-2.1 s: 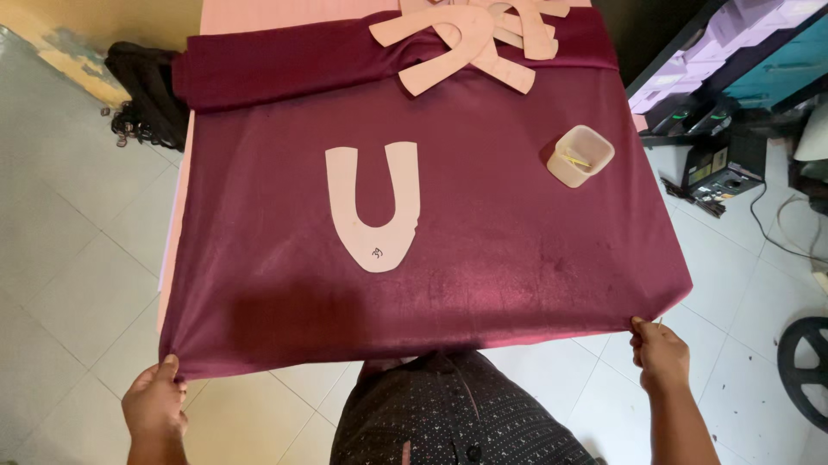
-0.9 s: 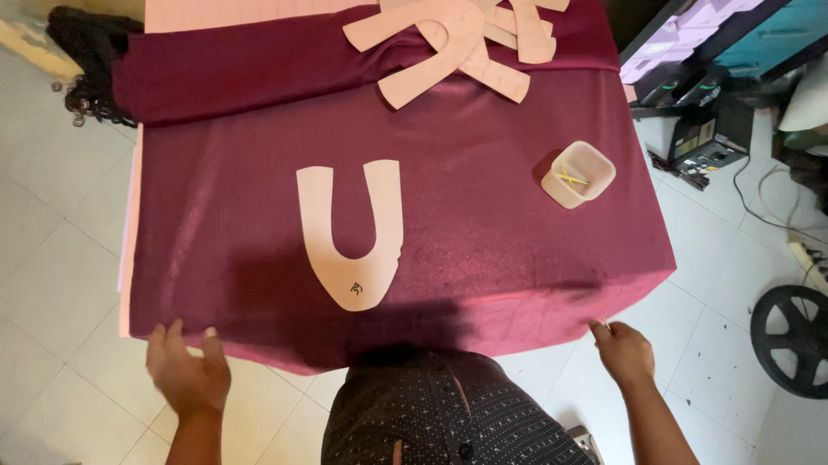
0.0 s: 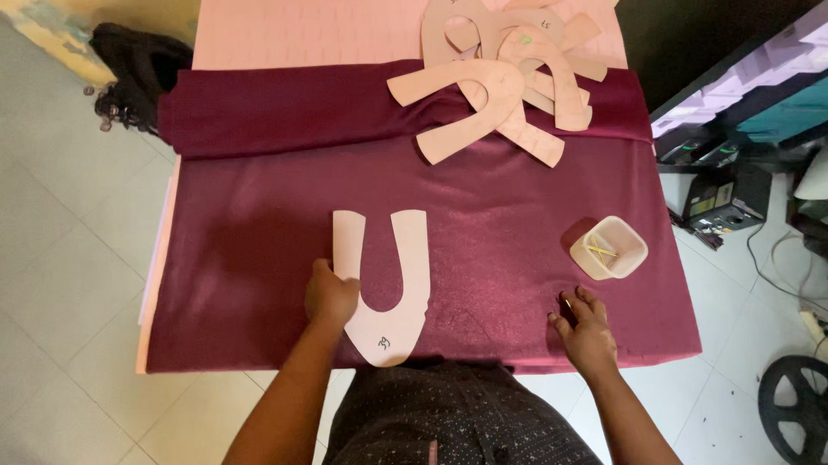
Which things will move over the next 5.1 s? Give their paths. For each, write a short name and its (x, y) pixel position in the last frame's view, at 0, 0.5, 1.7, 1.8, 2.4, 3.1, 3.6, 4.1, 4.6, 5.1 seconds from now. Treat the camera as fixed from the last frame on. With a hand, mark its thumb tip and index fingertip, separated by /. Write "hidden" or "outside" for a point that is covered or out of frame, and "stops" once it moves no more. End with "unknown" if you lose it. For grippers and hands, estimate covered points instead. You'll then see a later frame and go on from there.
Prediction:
pink U-shaped shoe template marked 39: (383, 328) (454, 265) (419, 193) (418, 193) (420, 193) (419, 195) stops
thin gold marking pen: (568, 307) (552, 326) (492, 262) (490, 262) (495, 263) (494, 274) (494, 273) (493, 282) stops
left hand: (356, 282)/(336, 272) (417, 300)/(420, 280) (383, 307)/(380, 277) (382, 309)/(379, 278) (383, 309)/(379, 276) (396, 317)/(379, 285) (400, 313)/(384, 278) (393, 324)/(382, 286) stops
right hand: (553, 317)/(568, 296) (550, 294)/(517, 318) (482, 275)/(489, 256) (481, 277)/(489, 257) (484, 277)/(493, 257) (484, 286)/(494, 266) (482, 287)/(492, 271) (479, 299)/(491, 280) stops

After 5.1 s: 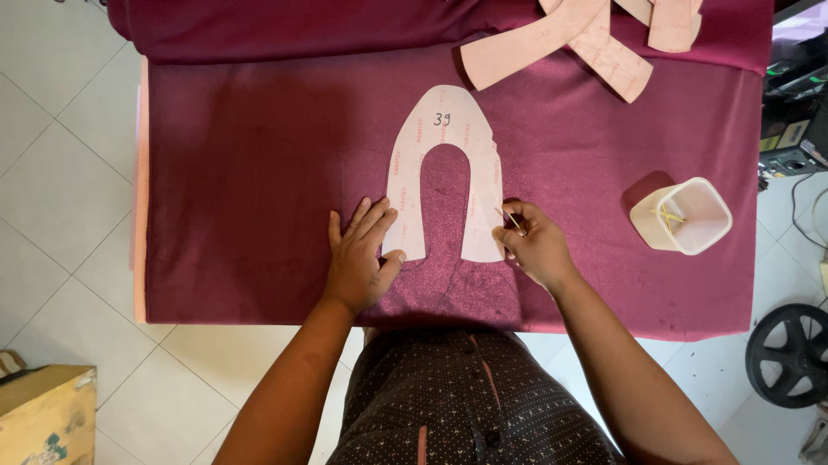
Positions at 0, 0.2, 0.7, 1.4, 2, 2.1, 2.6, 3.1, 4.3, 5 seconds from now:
thin gold marking pen: (510, 220) (509, 220) (509, 221) (504, 225) (506, 225) (506, 225) (505, 224) (505, 227) (502, 240) (500, 231)
left hand: (399, 256)/(392, 213) (397, 257)/(391, 214) (404, 262)/(394, 215) (397, 258)/(392, 216) (373, 242)/(394, 210) (374, 242)/(396, 211) (388, 247)/(396, 207) (391, 251)/(398, 210) (391, 264)/(390, 220) (390, 256)/(394, 216)
right hand: (496, 232)/(503, 214) (495, 233)/(503, 215) (495, 232)/(505, 214) (485, 235)/(507, 194) (487, 236)/(505, 194) (487, 237)/(505, 195) (486, 236)/(506, 193) (488, 238)/(506, 199) (487, 249)/(504, 209) (484, 241)/(503, 197)

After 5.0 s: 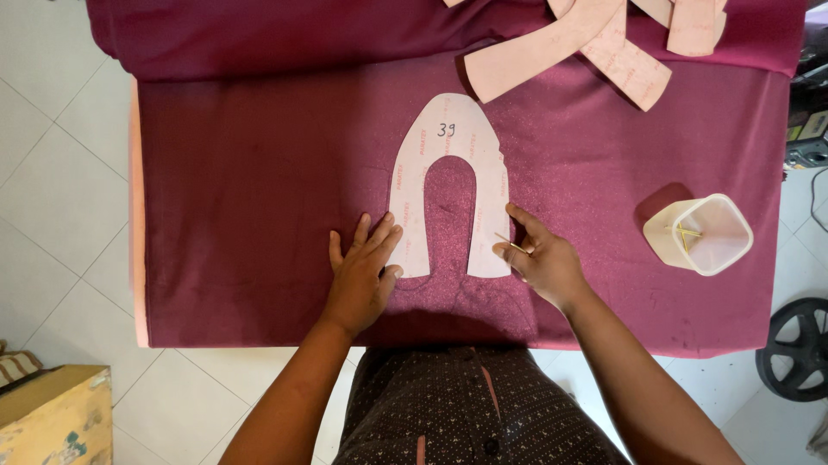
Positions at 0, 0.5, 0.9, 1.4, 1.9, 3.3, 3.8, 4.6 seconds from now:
thin gold marking pen: (510, 243) (521, 242) (521, 232) (521, 235) (518, 234) (423, 241) (432, 253) (438, 236)
left hand: (398, 270)/(400, 230) (378, 255)/(396, 221) (388, 254)/(407, 218) (400, 259)/(405, 220) (397, 260)/(403, 222) (486, 253)/(479, 230) (500, 247)/(490, 210) (517, 266)/(487, 224)
right hand: (494, 253)/(512, 208) (504, 253)/(518, 210) (507, 244)/(521, 200) (505, 247)/(519, 204) (504, 246)/(517, 203) (428, 232)/(425, 231) (432, 263)/(431, 258) (441, 234)/(443, 235)

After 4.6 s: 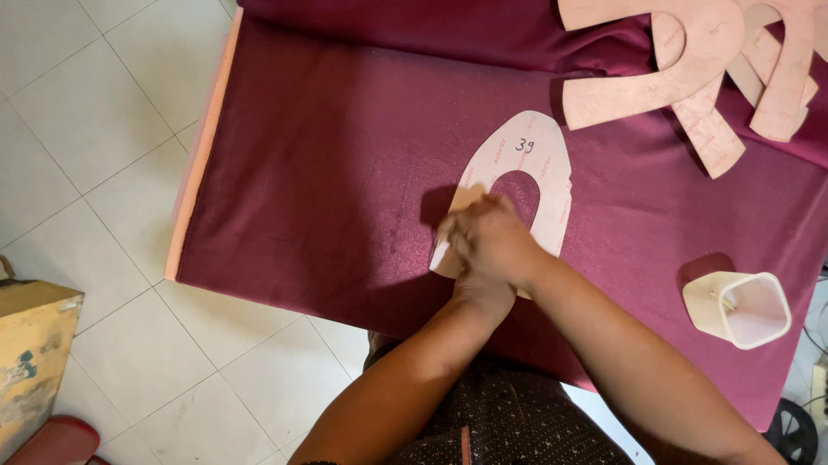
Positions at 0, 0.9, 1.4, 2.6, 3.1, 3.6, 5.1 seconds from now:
thin gold marking pen: (449, 231) (498, 140) (515, 135) (550, 177) (540, 194) (536, 208) (526, 204)
left hand: (511, 278)/(494, 231) (514, 294)/(517, 209) (504, 302)/(525, 204) (491, 294)/(513, 199) (481, 292)/(503, 195) (478, 289)/(498, 191) (467, 275)/(487, 178)
right hand: (452, 230)/(454, 232) (497, 141)/(503, 141) (512, 134)/(514, 131) (560, 167)/(557, 170) (549, 191)/(546, 193) (549, 203)/(543, 204) (536, 212)/(530, 215)

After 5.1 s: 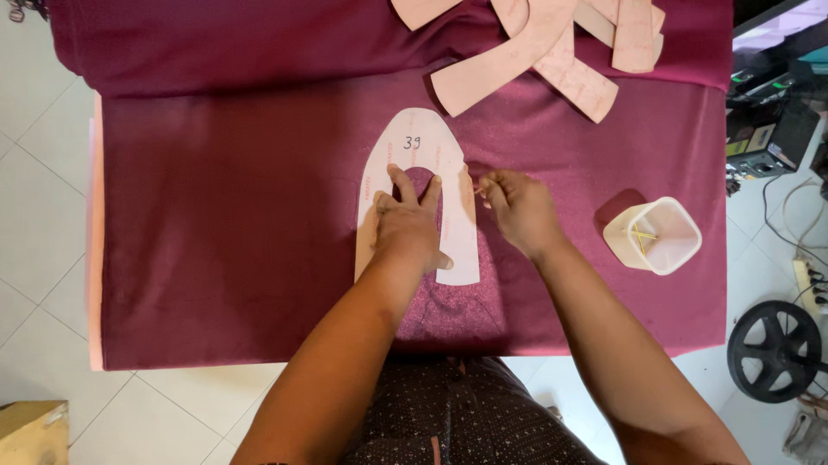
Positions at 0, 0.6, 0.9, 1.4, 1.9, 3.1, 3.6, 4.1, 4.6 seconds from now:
thin gold marking pen: (479, 189) (484, 267) (482, 269) (459, 275) (471, 274) (492, 275) (452, 271) (457, 268) (466, 254)
left hand: (444, 272)/(437, 174) (445, 268)/(434, 167) (444, 264)/(432, 162) (444, 263)/(432, 161) (446, 264)/(434, 163) (448, 265)/(438, 165) (392, 221)/(408, 165) (400, 246)/(393, 181) (404, 265)/(402, 179)
right hand: (490, 193)/(486, 198) (491, 269)/(488, 269) (492, 280)/(495, 273) (471, 284)/(469, 279) (475, 279)/(475, 277) (499, 282)/(504, 280) (461, 275)/(464, 269) (461, 266)/(469, 266) (471, 256)/(470, 264)

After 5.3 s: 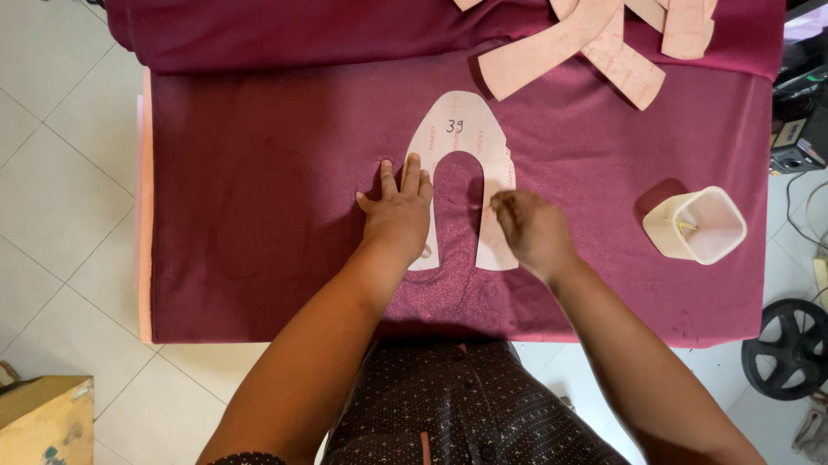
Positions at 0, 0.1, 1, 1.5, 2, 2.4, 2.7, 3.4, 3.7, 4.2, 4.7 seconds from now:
thin gold marking pen: (489, 207) (488, 198) (490, 168) (492, 169) (478, 158) (452, 176) (446, 181) (445, 194) (451, 261) (455, 269) (444, 268)
right hand: (496, 215)/(496, 218) (493, 211)/(495, 208) (496, 172)/(501, 168) (497, 161)/(500, 159) (478, 157)/(478, 156) (462, 184)/(461, 184) (461, 184)/(452, 185) (460, 210)/(456, 204) (468, 267)/(462, 264) (467, 276)/(465, 271) (454, 279)/(453, 275)

